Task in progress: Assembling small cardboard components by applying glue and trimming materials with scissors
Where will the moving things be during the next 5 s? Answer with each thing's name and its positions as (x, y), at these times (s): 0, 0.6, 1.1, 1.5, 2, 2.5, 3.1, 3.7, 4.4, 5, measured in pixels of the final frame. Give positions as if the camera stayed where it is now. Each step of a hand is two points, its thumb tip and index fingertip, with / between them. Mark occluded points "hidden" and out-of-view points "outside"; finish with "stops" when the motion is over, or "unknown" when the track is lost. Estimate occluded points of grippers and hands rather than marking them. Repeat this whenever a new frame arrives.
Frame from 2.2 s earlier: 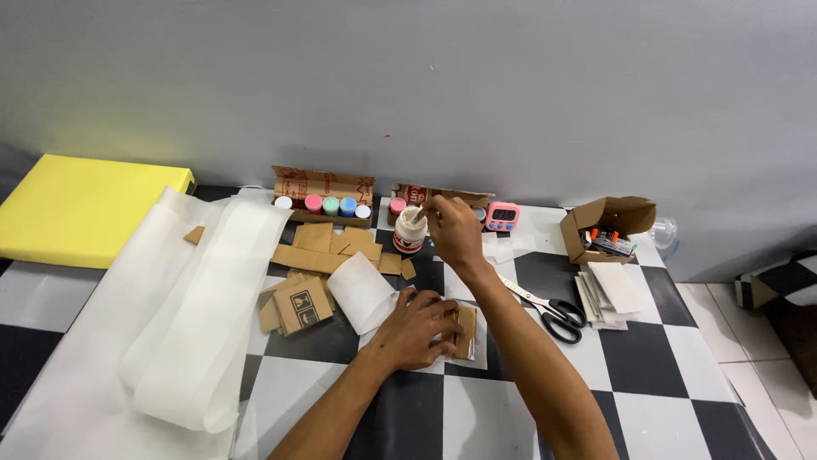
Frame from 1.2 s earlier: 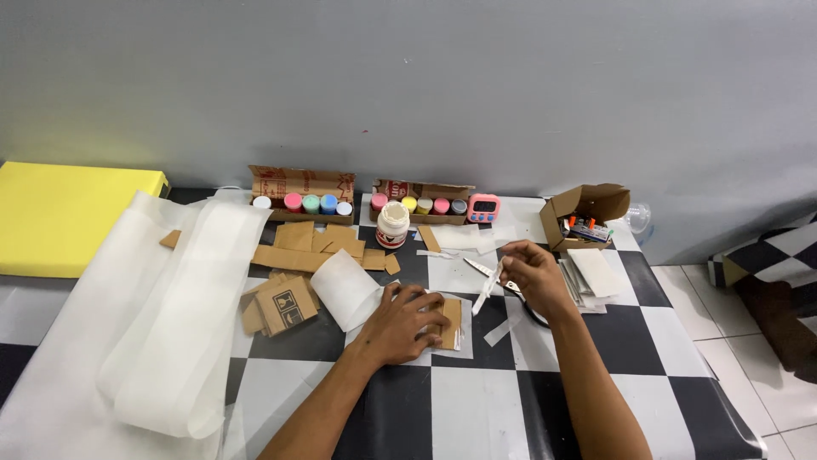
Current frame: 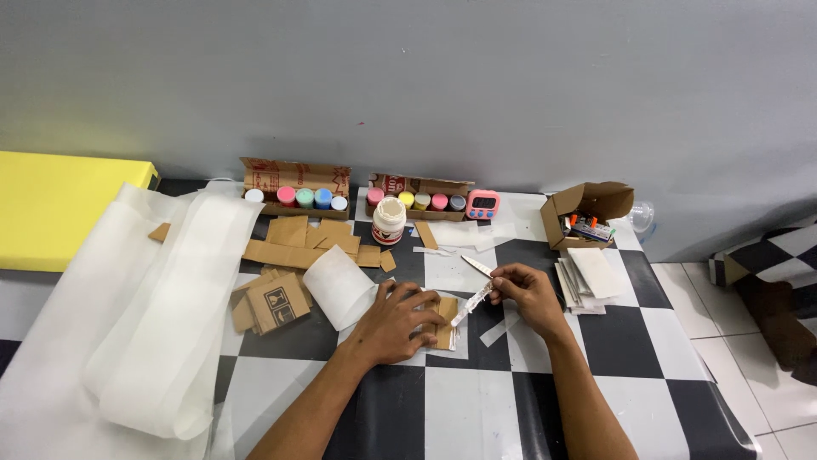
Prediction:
flat glue applicator stick: (474, 303) (478, 296) (480, 306) (478, 305) (475, 305) (492, 258) (397, 202) (395, 206) (479, 258) (477, 295)
right hand: (495, 283)/(490, 274) (502, 279)/(498, 272) (502, 283)/(498, 277) (500, 284)/(495, 278) (496, 287)/(492, 282) (519, 252)/(521, 245) (402, 195)/(399, 199) (404, 200)/(399, 205) (497, 237)/(498, 235) (497, 275)/(496, 268)

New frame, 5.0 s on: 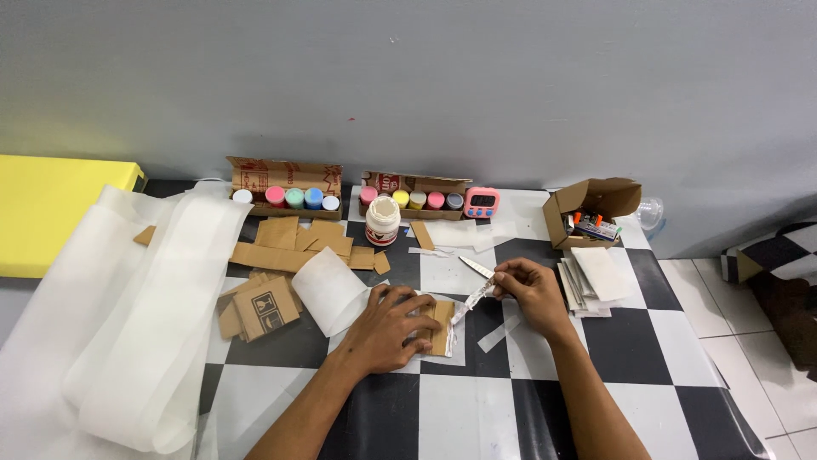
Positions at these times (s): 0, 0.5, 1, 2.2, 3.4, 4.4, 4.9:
flat glue applicator stick: (475, 298) (476, 293) (473, 289) (475, 300) (476, 292) (398, 198) (402, 194)
right hand: (496, 277)/(494, 270) (497, 274)/(495, 267) (497, 271)/(497, 267) (498, 282)/(498, 279) (501, 278)/(498, 275) (434, 189)/(417, 185) (430, 187)/(414, 179)

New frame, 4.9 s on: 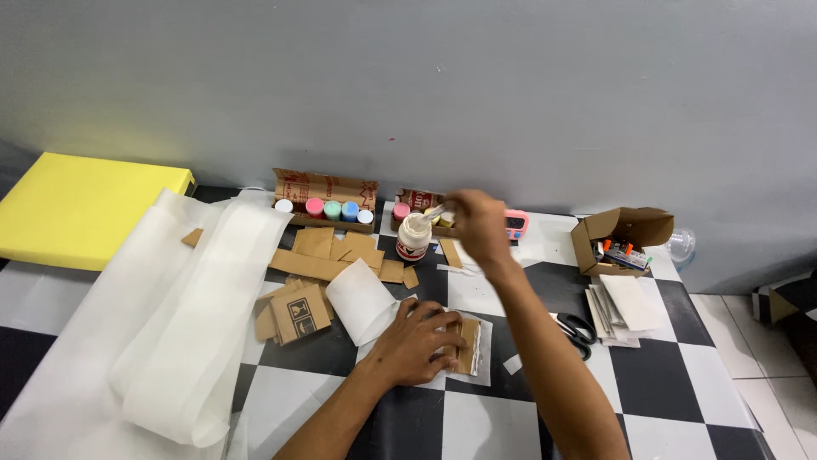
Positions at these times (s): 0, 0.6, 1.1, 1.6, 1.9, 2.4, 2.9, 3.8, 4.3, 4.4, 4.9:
flat glue applicator stick: (434, 212) (524, 269) (501, 312) (502, 306) (502, 308) (501, 314) (500, 318) (498, 322) (500, 311) (503, 309) (497, 325)
right hand: (461, 207)/(446, 198) (549, 268)/(540, 269) (527, 296)/(521, 293) (533, 294)/(526, 291) (531, 294)/(525, 292) (529, 300)/(523, 298) (528, 300)/(521, 298) (522, 306)/(515, 304) (529, 302)/(522, 299) (532, 299)/(526, 295) (521, 307)/(514, 305)

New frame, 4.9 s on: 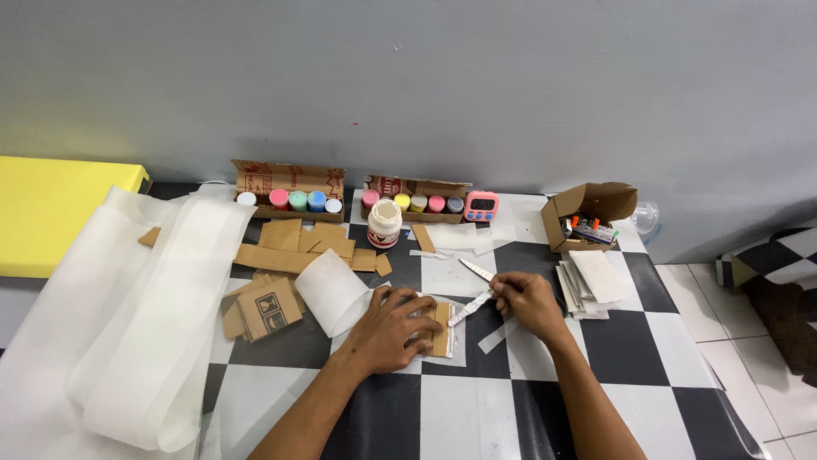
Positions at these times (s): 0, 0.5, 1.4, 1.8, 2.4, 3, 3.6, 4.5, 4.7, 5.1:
flat glue applicator stick: (472, 307) (471, 320) (477, 296) (474, 301) (477, 298) (477, 302) (482, 297) (486, 287) (481, 250) (402, 199)
right hand: (495, 287)/(488, 285) (491, 295)/(484, 295) (504, 280)/(498, 278) (498, 286)/(492, 282) (506, 292)/(502, 289) (508, 299)/(501, 293) (513, 295)/(508, 290) (513, 274)/(510, 264) (502, 240)/(506, 230) (426, 183)/(419, 185)

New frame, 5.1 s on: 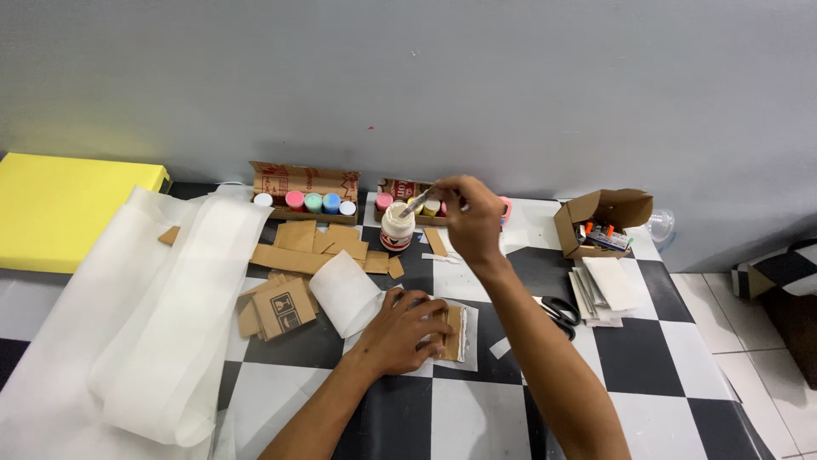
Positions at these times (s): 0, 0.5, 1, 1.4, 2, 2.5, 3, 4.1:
right hand: (440, 187)/(434, 189) (443, 217)/(442, 200) (477, 303)/(476, 304) (475, 317)/(481, 328) (463, 322)/(468, 331) (468, 329)/(465, 335) (462, 345)/(465, 333) (456, 355)/(462, 334)

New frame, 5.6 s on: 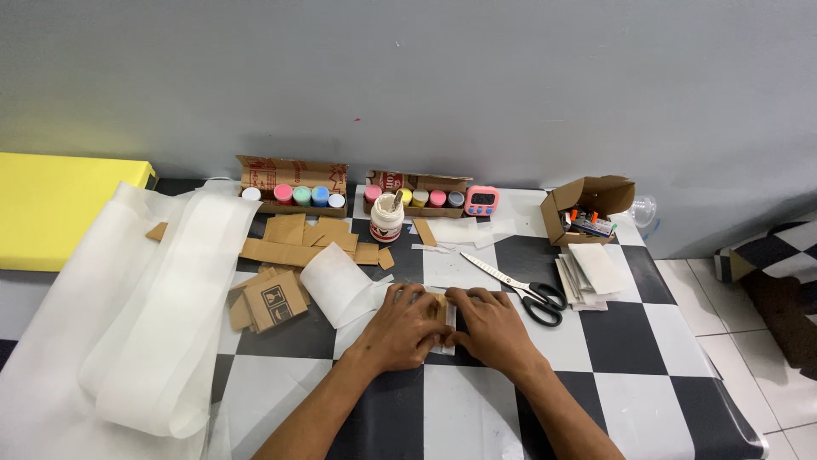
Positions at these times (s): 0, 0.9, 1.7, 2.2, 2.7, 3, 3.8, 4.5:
left hand: (437, 339)/(440, 336) (443, 338)/(445, 336) (448, 337)/(450, 333) (450, 345)/(446, 338) (451, 351)/(447, 322) (448, 349)/(450, 315) (411, 302)/(407, 297) (412, 301)/(407, 283)
right hand: (455, 337)/(448, 298) (480, 322)/(457, 305) (480, 317)/(452, 297) (478, 315)/(452, 298) (481, 317)/(453, 300) (477, 312)/(454, 292) (450, 322)/(445, 287) (450, 312)/(452, 304)

